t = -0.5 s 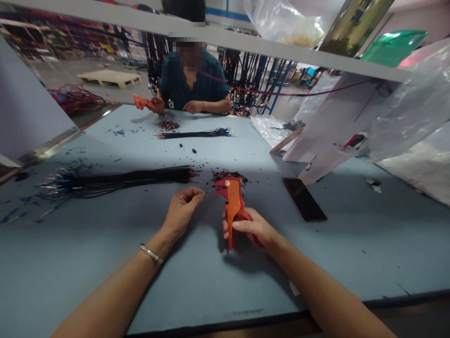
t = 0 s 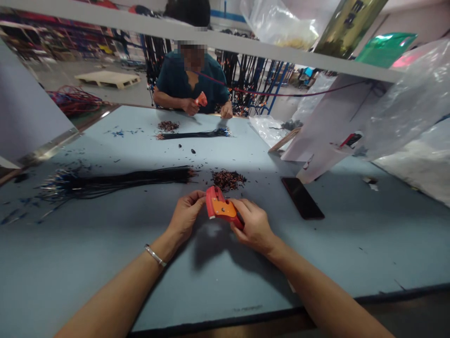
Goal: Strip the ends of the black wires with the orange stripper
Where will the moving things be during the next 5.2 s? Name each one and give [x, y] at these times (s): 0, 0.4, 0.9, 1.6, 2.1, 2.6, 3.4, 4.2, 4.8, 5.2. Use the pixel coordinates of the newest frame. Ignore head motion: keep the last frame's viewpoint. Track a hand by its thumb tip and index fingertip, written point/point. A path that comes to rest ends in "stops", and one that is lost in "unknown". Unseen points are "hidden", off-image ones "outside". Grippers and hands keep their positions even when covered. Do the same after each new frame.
orange wire stripper: [226, 210] [224, 213] [226, 214] [227, 213] [226, 209] [223, 203] [225, 221] [236, 216] [228, 229] [228, 234]
short thin black wire: [205, 195] hidden hidden hidden hidden hidden [194, 188] [209, 200] [215, 195] [216, 196]
left hand: [212, 197]/[211, 200] [223, 210]/[219, 212] [224, 214]/[222, 215] [224, 214]/[222, 216] [224, 209]/[209, 218] [219, 199]/[213, 209] [197, 187]/[198, 189] [209, 200]/[207, 206] [214, 199]/[216, 195] [214, 199]/[213, 200]
right hand: [232, 220]/[226, 202] [229, 218]/[224, 201] [231, 219]/[224, 204] [232, 219]/[225, 207] [230, 214]/[227, 210] [228, 211]/[227, 207] [227, 225]/[217, 232] [243, 231]/[238, 216] [234, 242]/[227, 224] [231, 235]/[223, 223]

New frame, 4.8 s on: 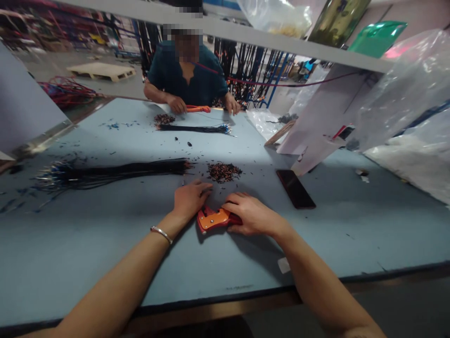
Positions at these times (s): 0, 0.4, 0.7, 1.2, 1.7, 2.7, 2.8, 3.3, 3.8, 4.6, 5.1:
short thin black wire: [210, 186] [211, 187] [212, 188] [212, 189] [210, 190] [220, 194] [221, 195] [223, 195] stops
left hand: [210, 190]/[211, 187] [209, 190]/[209, 191] [208, 188]/[209, 188] [208, 191]/[207, 194] [206, 191]/[205, 192] [221, 196]/[219, 199] [222, 198]/[220, 201] [223, 198]/[222, 200] [221, 201]/[222, 205] [223, 202]/[219, 209] [223, 205]/[221, 211]
right hand: [228, 230]/[222, 213] [224, 222]/[218, 212] [227, 200]/[223, 197] [228, 201]/[223, 198] [227, 203]/[222, 200] [226, 198]/[220, 196] [226, 198]/[221, 199] [228, 195]/[226, 201] [229, 196]/[226, 201] [227, 198]/[225, 205] [231, 194]/[227, 200]

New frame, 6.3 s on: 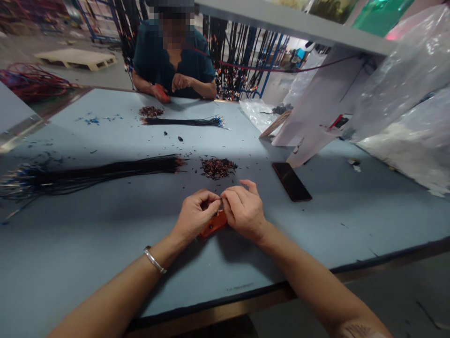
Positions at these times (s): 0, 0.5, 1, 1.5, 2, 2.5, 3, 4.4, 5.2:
orange wire stripper: [219, 221] [219, 221] [219, 221] [219, 221] [219, 221] [219, 221] [219, 221] [219, 221] [230, 206]
short thin black wire: [221, 197] [219, 197] [217, 195] [204, 187] [191, 182] [191, 182] [203, 190] [205, 188] [192, 181]
left hand: [220, 201]/[220, 207] [216, 199]/[217, 205] [217, 197]/[216, 202] [202, 187]/[204, 192] [192, 181]/[193, 184] [191, 181]/[192, 184] [201, 192]/[209, 191] [203, 188]/[205, 193] [190, 185]/[194, 184]
right hand: [226, 196]/[222, 200] [224, 197]/[222, 204] [224, 197]/[220, 199] [229, 191]/[227, 195] [224, 174]/[221, 177] [220, 173]/[219, 177] [207, 214]/[200, 210] [233, 197]/[235, 205] [239, 217]/[230, 200]

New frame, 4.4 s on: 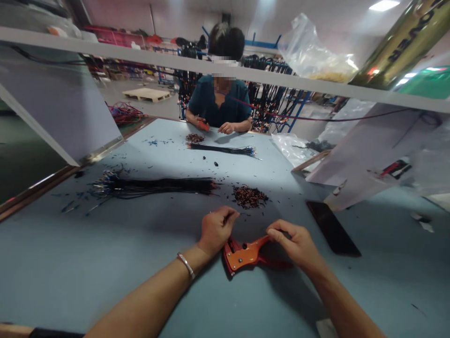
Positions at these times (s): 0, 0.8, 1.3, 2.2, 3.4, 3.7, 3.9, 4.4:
orange wire stripper: [251, 253] [264, 238] [272, 237] [284, 244] [283, 247] [282, 247] [282, 244] [286, 239]
short thin black wire: [238, 213] [227, 204] [232, 206] [234, 209] [217, 197] [211, 193] [228, 206] [224, 207]
left hand: [237, 213]/[238, 218] [225, 207]/[228, 207] [229, 211]/[233, 211] [232, 213]/[237, 213] unknown
right hand: [268, 230]/[268, 239] [274, 255]/[263, 232] [272, 249]/[254, 231] [262, 254]/[252, 240] [257, 253]/[249, 241] [256, 254]/[246, 245] [256, 252]/[246, 244] [258, 246]/[249, 239]

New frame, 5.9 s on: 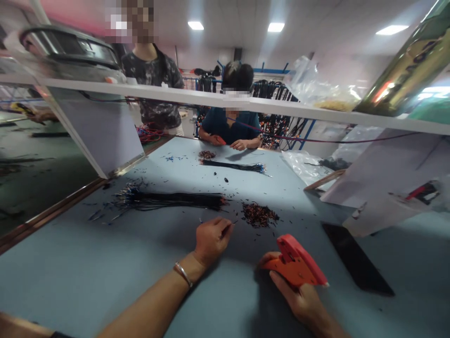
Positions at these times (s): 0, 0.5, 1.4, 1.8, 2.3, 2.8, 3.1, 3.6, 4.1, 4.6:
orange wire stripper: [296, 268] [299, 263] [263, 279] [259, 277] [259, 277] [331, 243] [389, 273] [274, 264] [294, 256] [269, 262]
short thin black wire: [233, 223] [232, 222] [228, 223] [229, 222] [197, 214] [196, 215] [196, 215] [198, 214] stops

